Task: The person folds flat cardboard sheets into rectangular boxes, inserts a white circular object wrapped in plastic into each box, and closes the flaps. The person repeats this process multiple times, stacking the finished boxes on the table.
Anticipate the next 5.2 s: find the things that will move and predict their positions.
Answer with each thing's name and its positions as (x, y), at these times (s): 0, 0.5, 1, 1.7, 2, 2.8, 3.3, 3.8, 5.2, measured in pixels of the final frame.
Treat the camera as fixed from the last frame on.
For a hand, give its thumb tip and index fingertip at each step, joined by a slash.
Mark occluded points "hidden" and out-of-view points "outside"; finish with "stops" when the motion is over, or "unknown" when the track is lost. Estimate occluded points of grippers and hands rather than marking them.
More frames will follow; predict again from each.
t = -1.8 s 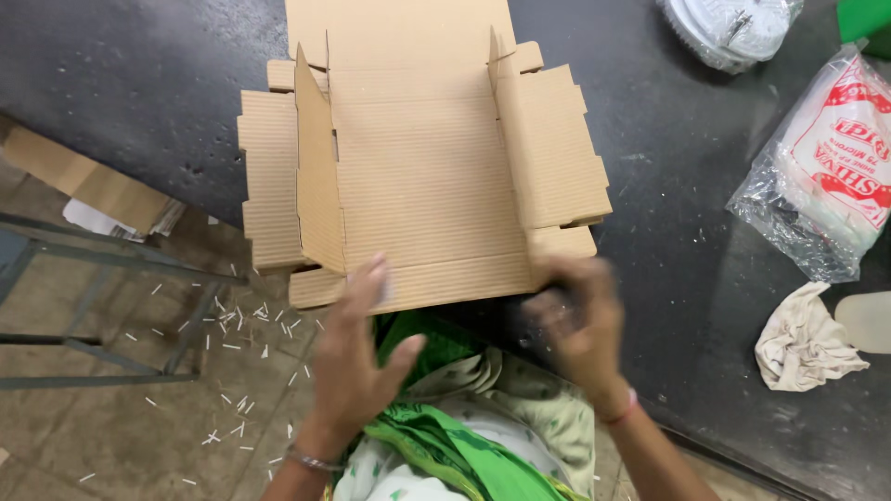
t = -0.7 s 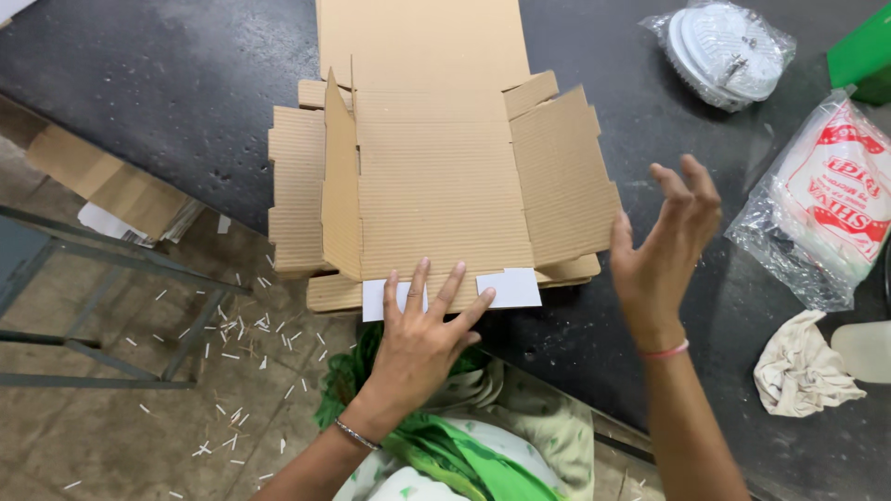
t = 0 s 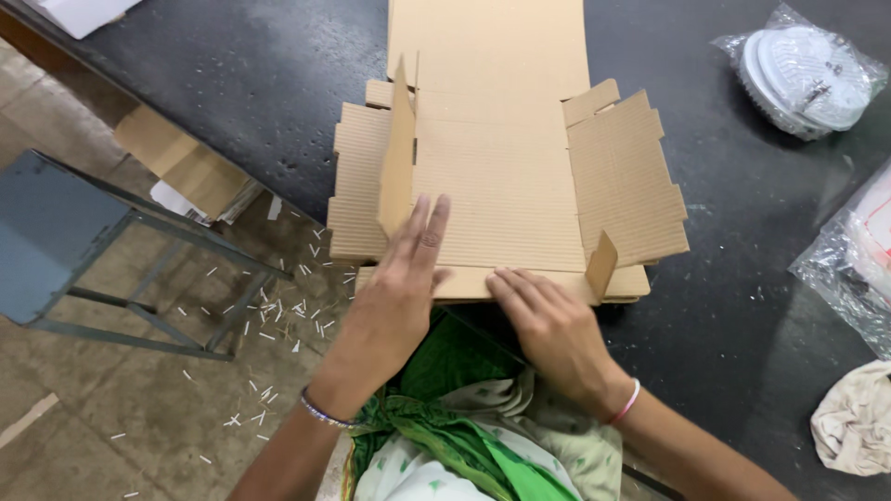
white and brown cardboard box: (494, 188) (503, 199) (512, 188) (527, 184) (533, 182) (540, 180) (586, 152) (590, 153) (464, 122)
left hand: (442, 268)/(443, 198) (383, 65)/(405, 83) (399, 78)/(437, 105) (443, 138)/(412, 112) (470, 152)/(436, 134) (450, 165)/(406, 138) (560, 234)/(551, 208) (538, 235)/(534, 226) (488, 212)/(491, 198)
right hand: (522, 307)/(502, 277) (546, 299)/(519, 278) (559, 284)/(537, 267) (525, 288)/(479, 262) (507, 283)/(506, 276) (509, 271)/(505, 244) (572, 244)/(597, 229) (564, 244)/(594, 240) (565, 172)/(570, 164)

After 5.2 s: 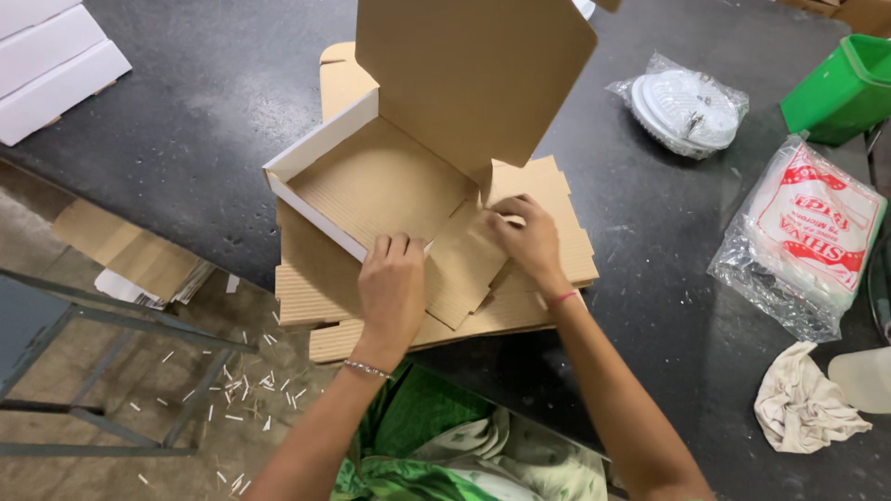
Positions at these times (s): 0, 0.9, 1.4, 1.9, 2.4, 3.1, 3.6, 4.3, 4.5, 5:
white and brown cardboard box: (390, 181) (412, 185) (417, 189) (417, 190) (420, 177) (413, 176) (415, 184) (400, 200) (395, 199) (403, 195)
white round object wrapped in plastic: (684, 107) (684, 107) (684, 107) (684, 107) (684, 107) (684, 107) (684, 107) (684, 107) (681, 97) (653, 115)
left hand: (422, 259)/(424, 246) (392, 257)/(405, 247) (454, 330)/(411, 266) (446, 321)/(420, 269) (417, 253)/(416, 237) (403, 236)/(413, 219) (441, 249)/(417, 248) (456, 285)/(460, 224) (447, 287)/(458, 235) (457, 284)/(469, 245)
right hand: (489, 214)/(492, 207) (497, 198)/(491, 203) (498, 236)/(490, 228) (530, 289)/(485, 220) (521, 218)/(487, 219) (492, 216)/(465, 181) (453, 255)/(464, 230) (602, 150)/(627, 117) (651, 138)/(686, 98) (640, 155)/(665, 132)

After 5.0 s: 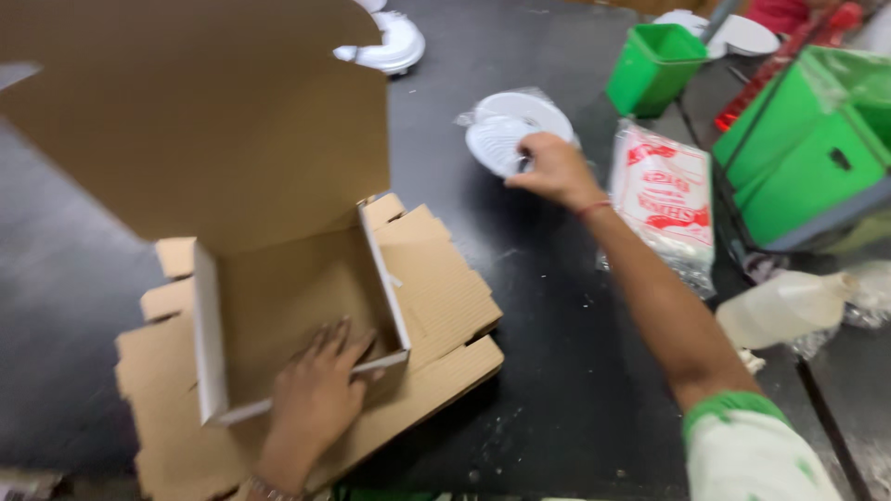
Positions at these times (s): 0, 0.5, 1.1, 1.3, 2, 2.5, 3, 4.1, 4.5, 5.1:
white and brown cardboard box: (285, 292) (306, 335) (296, 278) (300, 267) (345, 340) (336, 329) (275, 266) (266, 248) (266, 247) (271, 255)
white round object wrapped in plastic: (504, 143) (437, 304) (334, 341) (334, 341) hidden hidden hidden hidden hidden hidden
left hand: (370, 376)/(370, 327) outside/(414, 431) (109, 305)/outside (123, 223)/(83, 212) (239, 435)/(255, 387) (316, 464)/(265, 392) (153, 293)/(27, 239) (46, 173)/(48, 189) (76, 209)/(75, 223) (128, 317)/(69, 270)
right hand: (507, 181)/(522, 154) (532, 298)/(499, 253) (396, 189)/(408, 154) (368, 140)/(371, 116) (441, 298)/(416, 284) (452, 369)/(411, 304) (382, 197)/(387, 144) (365, 130)/(362, 121) (364, 156)/(356, 138) (366, 198)/(379, 173)

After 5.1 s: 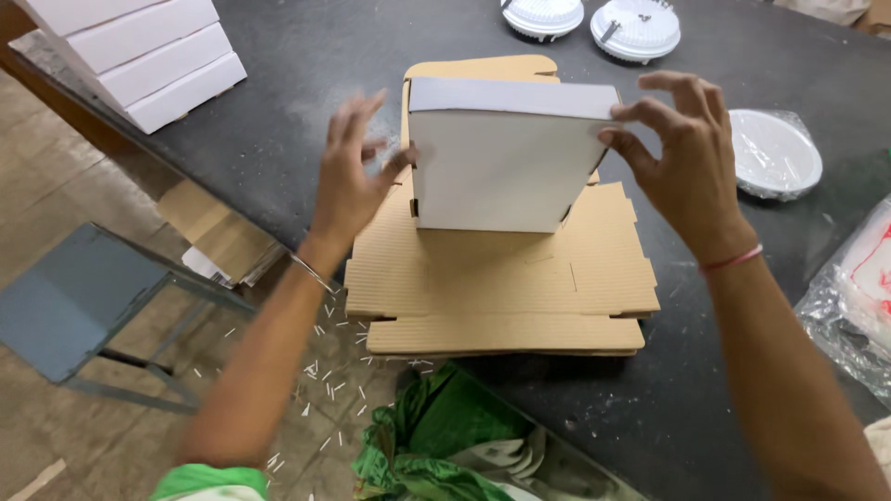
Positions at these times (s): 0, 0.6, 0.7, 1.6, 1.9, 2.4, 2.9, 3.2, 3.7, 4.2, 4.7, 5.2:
white and brown cardboard box: (501, 156) (501, 159) (502, 158) (502, 158) (502, 158) (507, 260) (427, 236) (297, 171) (257, 133) (220, 104) (228, 118) (228, 118)
left hand: (416, 149)/(389, 108) (315, 217)/(290, 186) (382, 219)/(368, 190) (341, 190)/(337, 196) (191, 268)/(130, 238) (468, 344)/(438, 284) (330, 262)/(327, 254) (190, 162)/(194, 179) (299, 177)/(275, 134) (281, 130)/(246, 79) (257, 299)/(209, 263) (362, 288)/(325, 269)
right hand: (595, 139)/(617, 121) (607, 131)/(628, 102) (614, 138)/(643, 113) (561, 213)/(571, 225) (445, 294)/(434, 250) (698, 152)/(635, 150) (575, 239)/(564, 243) (564, 248)/(559, 250) (560, 255)/(556, 254) (570, 250)/(563, 239) (321, 472)/(293, 412) (618, 280)/(653, 270)

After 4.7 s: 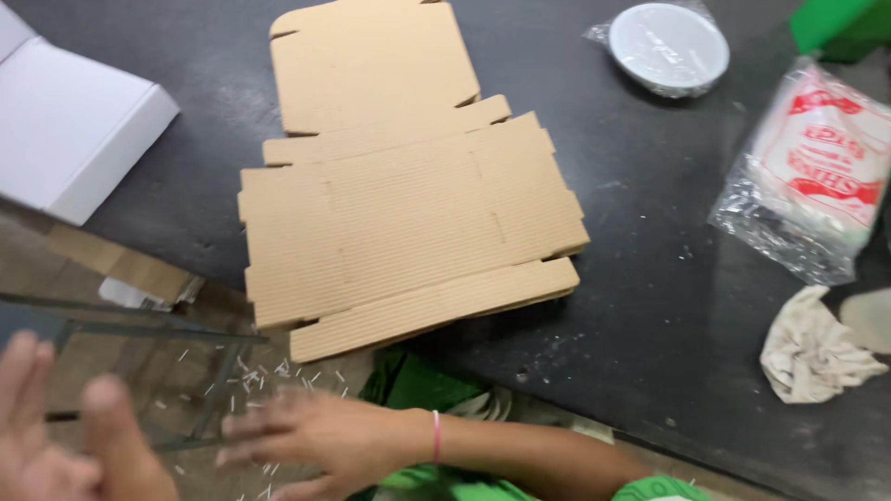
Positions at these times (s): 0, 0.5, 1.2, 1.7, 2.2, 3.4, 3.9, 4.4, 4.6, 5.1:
white and brown cardboard box: (411, 216) (407, 220) (406, 202) (410, 193) (421, 200) (423, 208) (428, 220) (395, 232) (413, 232) (413, 224)
left hand: (118, 370)/(37, 344) (285, 296)/(239, 285) (286, 292)/(289, 275) (435, 273)/(400, 230) (326, 164)/(328, 176) (363, 153)/(358, 155) (295, 117)/(327, 141) (438, 380)/(397, 323) (421, 362)/(416, 322) (414, 357)/(407, 288)
right hand: outside/(229, 461) (554, 219)/(588, 199) (565, 217)/(557, 216) (428, 255)/(448, 209) (508, 133)/(496, 137) (449, 152)/(455, 146) (512, 100)/(484, 122) (486, 366)/(498, 325) (477, 371)/(484, 328) (491, 323)/(460, 301)

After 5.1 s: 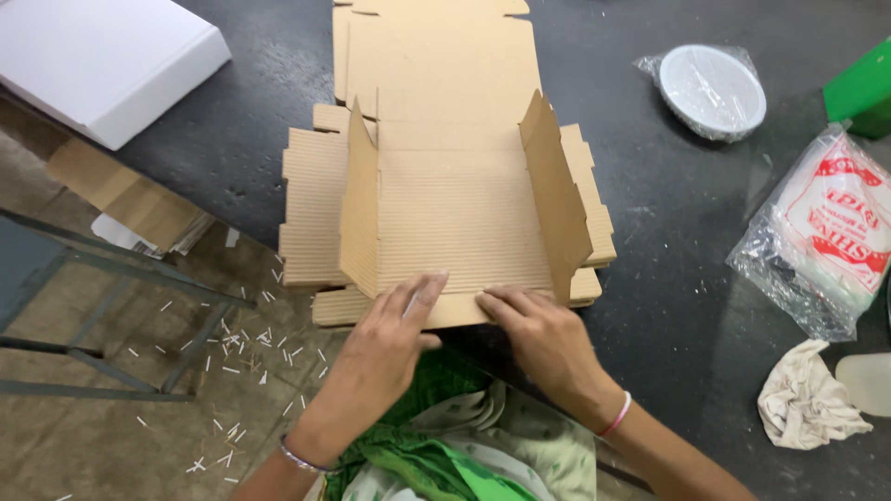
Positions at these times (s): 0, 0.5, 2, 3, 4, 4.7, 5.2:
white and brown cardboard box: (457, 209) (469, 210) (468, 218) (472, 215) (509, 177) (517, 173) (460, 186)
left hand: (435, 339)/(442, 269) (340, 106)/(365, 103) (368, 137)/(361, 149) (398, 188)/(355, 166) (469, 287)/(463, 254) (480, 244)/(472, 235) (391, 151)/(376, 105)
right hand: (511, 319)/(485, 292) (527, 289)/(517, 276) (507, 294)/(501, 279) (455, 331)/(462, 305) (525, 267)/(509, 243) (504, 251)/(514, 246) (597, 237)/(586, 214)

